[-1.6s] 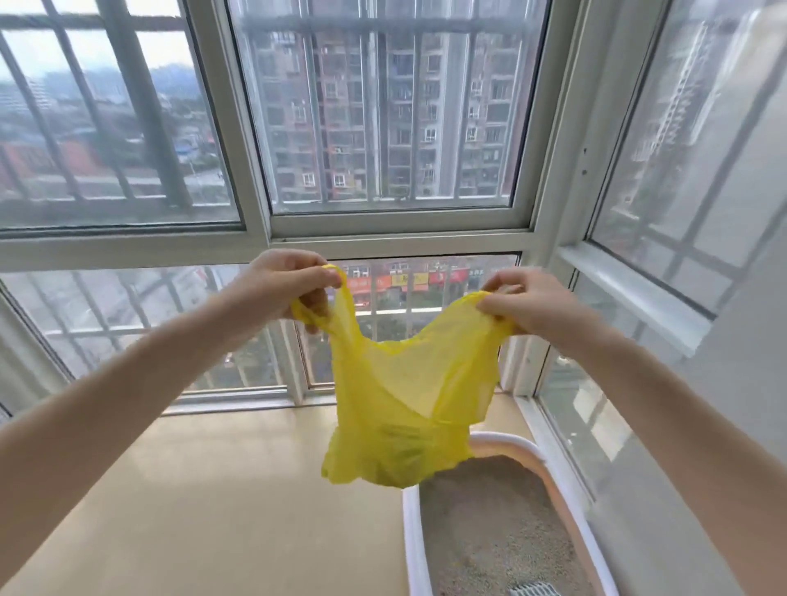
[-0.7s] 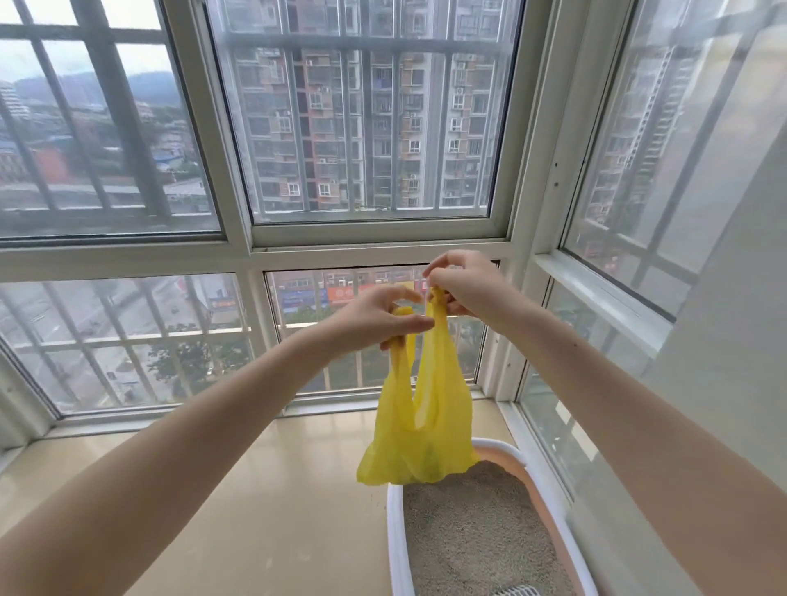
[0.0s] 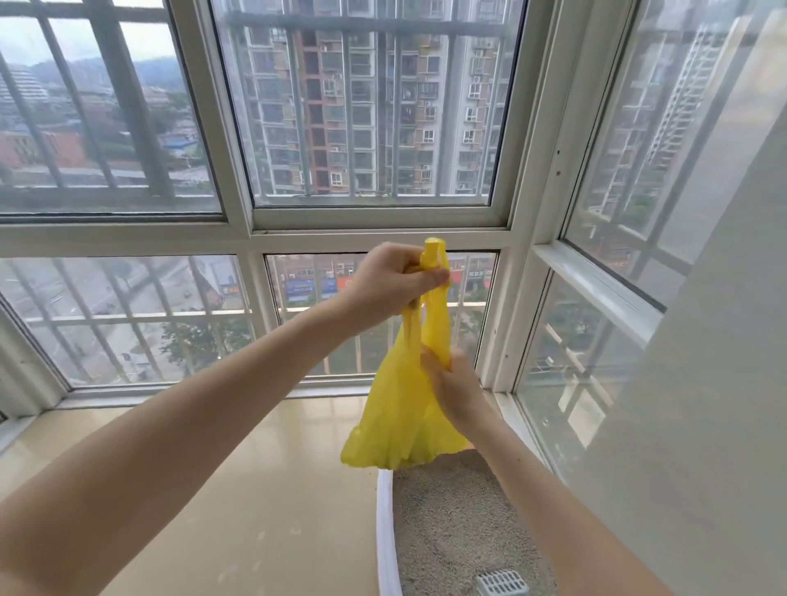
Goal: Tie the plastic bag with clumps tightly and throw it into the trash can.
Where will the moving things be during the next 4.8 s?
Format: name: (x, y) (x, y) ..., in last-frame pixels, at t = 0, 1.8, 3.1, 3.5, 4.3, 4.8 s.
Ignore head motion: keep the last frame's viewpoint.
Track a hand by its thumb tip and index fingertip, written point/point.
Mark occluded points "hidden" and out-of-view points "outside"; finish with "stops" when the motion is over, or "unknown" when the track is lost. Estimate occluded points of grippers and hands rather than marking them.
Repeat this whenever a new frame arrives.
yellow plastic bag with clumps: (403, 399) (461, 470) (448, 460) (456, 472) (460, 470) (448, 468)
left hand: (443, 273)/(433, 288) (513, 357)/(526, 386) (464, 425)/(452, 390) (449, 412)/(446, 408) (449, 413)/(437, 413) (451, 423)/(445, 416)
right hand: (414, 343)/(426, 368) (458, 425)/(444, 408) (453, 401)/(451, 382) (450, 403)/(443, 385) (475, 406)/(466, 389) (454, 398)/(454, 396)

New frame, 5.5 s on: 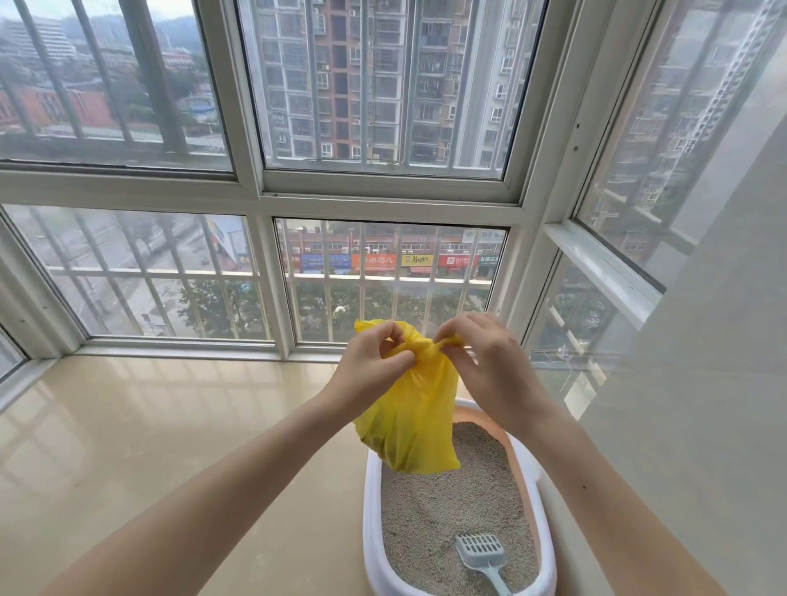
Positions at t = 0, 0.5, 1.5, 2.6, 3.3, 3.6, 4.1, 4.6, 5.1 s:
yellow plastic bag with clumps: (411, 408) (403, 391) (417, 376) (433, 407) (435, 420) (449, 405) outside hidden hidden
left hand: (408, 360)/(406, 357) (408, 343)/(402, 342) (388, 313)/(392, 323) (437, 381)/(426, 389) (441, 373)/(442, 386) (436, 361)/(441, 367) (499, 509)/(510, 498) outside unknown
right hand: (445, 344)/(438, 342) (491, 300)/(478, 301) (472, 324)/(456, 329) (442, 301)/(434, 310) (429, 359)/(425, 351) (472, 363)/(466, 358) outside unknown

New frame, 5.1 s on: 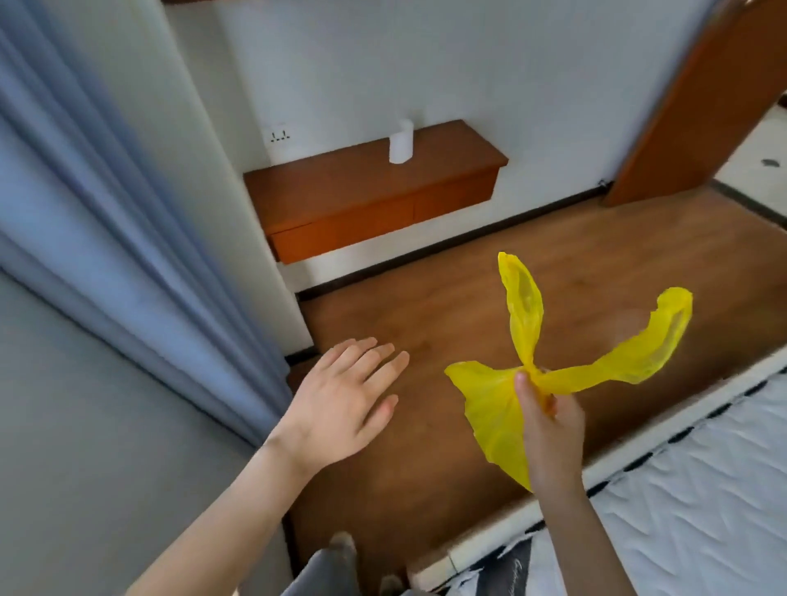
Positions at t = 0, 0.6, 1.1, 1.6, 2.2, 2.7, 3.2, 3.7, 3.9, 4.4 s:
yellow plastic bag with clumps: (499, 406) (507, 277) (587, 233) (709, 171) outside outside outside outside outside outside
left hand: (393, 393)/(402, 358) (441, 226)/(455, 216) (528, 176)/(537, 174) (651, 131)/(658, 131) (749, 86)/(758, 87) outside outside outside outside outside
right hand: (522, 371)/(515, 387) (537, 263)/(529, 259) (627, 216)/(623, 218) (738, 159)/(735, 157) outside outside outside outside outside outside

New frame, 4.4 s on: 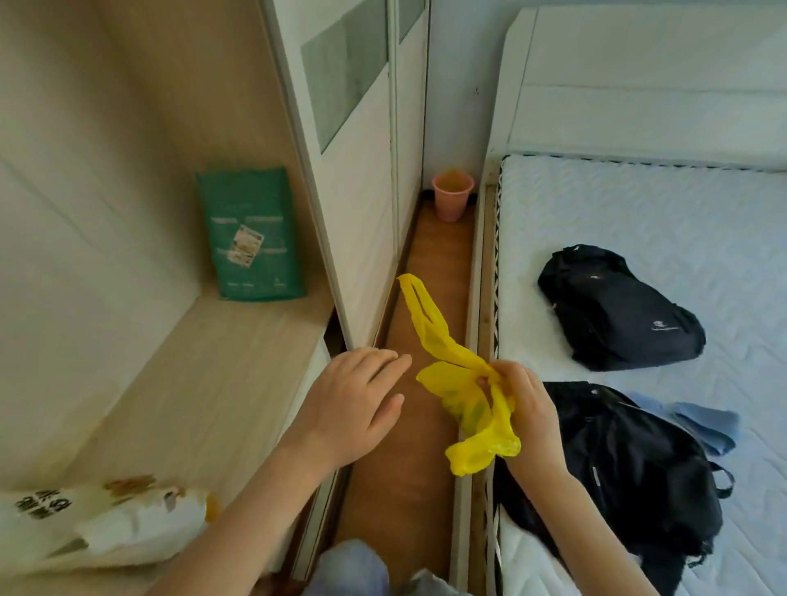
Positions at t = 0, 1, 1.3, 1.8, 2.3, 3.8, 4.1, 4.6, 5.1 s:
yellow plastic bag with clumps: (465, 393) (478, 157) (493, 93) (497, 70) (489, 40) (454, 159) (450, 181) (450, 194) (449, 190)
left hand: (402, 391)/(407, 360) (451, 150)/(454, 143) (466, 104)/(465, 103) (476, 79)/(474, 80) (468, 46)/(467, 48) (448, 156)/(448, 159) (444, 180)/(445, 181) (449, 188)/(451, 188) (448, 188)/(448, 184)
right hand: (471, 403)/(486, 369) (488, 164)/(486, 146) (498, 97)/(495, 88) (501, 71)/(501, 66) (493, 43)/(494, 40) (457, 155)/(459, 154) (452, 176)/(453, 176) (451, 191)/(451, 195) (447, 188)/(452, 184)

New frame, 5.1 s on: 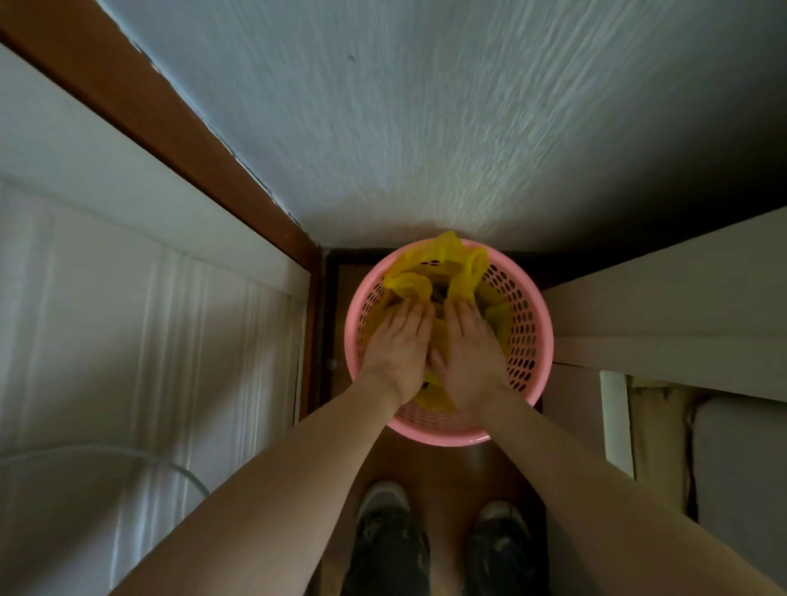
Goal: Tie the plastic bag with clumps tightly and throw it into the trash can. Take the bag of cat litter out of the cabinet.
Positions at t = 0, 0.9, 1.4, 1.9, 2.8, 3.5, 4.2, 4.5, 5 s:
yellow plastic bag with clumps: (438, 332) (474, 364) (474, 364) (474, 364) hidden hidden hidden hidden hidden

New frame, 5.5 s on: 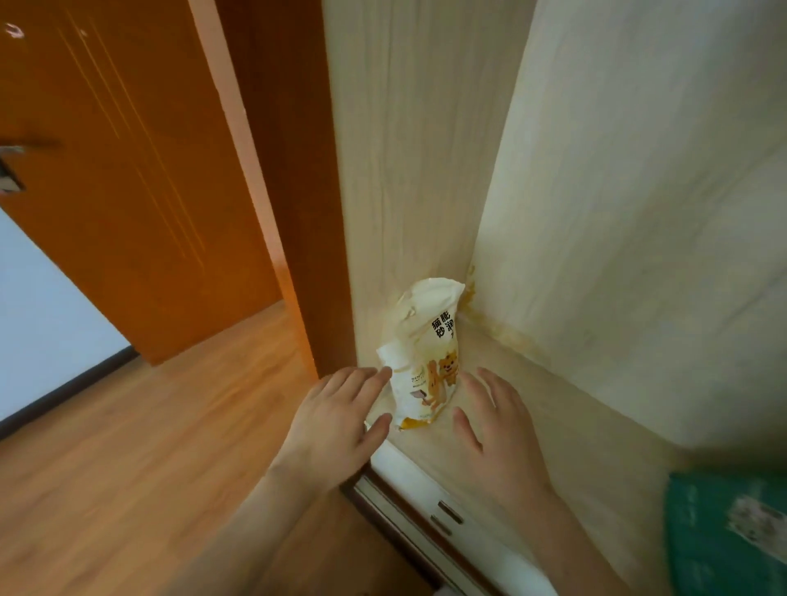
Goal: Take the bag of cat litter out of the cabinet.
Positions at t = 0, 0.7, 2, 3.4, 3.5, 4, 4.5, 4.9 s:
white and yellow cat litter bag: (424, 354) (426, 346) (429, 365) (438, 406) (428, 405) (427, 417) (433, 410) (439, 407)
left hand: (388, 412)/(387, 373) (406, 345)/(400, 323) (397, 355)/(406, 353) (416, 423)/(429, 363) (417, 419)/(425, 358) (431, 428)/(425, 373) (399, 399)/(414, 366) (402, 385)/(427, 366)
right hand: (459, 409)/(464, 375) (451, 334)/(450, 308) (437, 330)/(408, 315) (445, 404)/(444, 387) (437, 401)/(439, 361) (449, 425)/(429, 370) (451, 400)/(444, 369) (468, 387)/(455, 366)

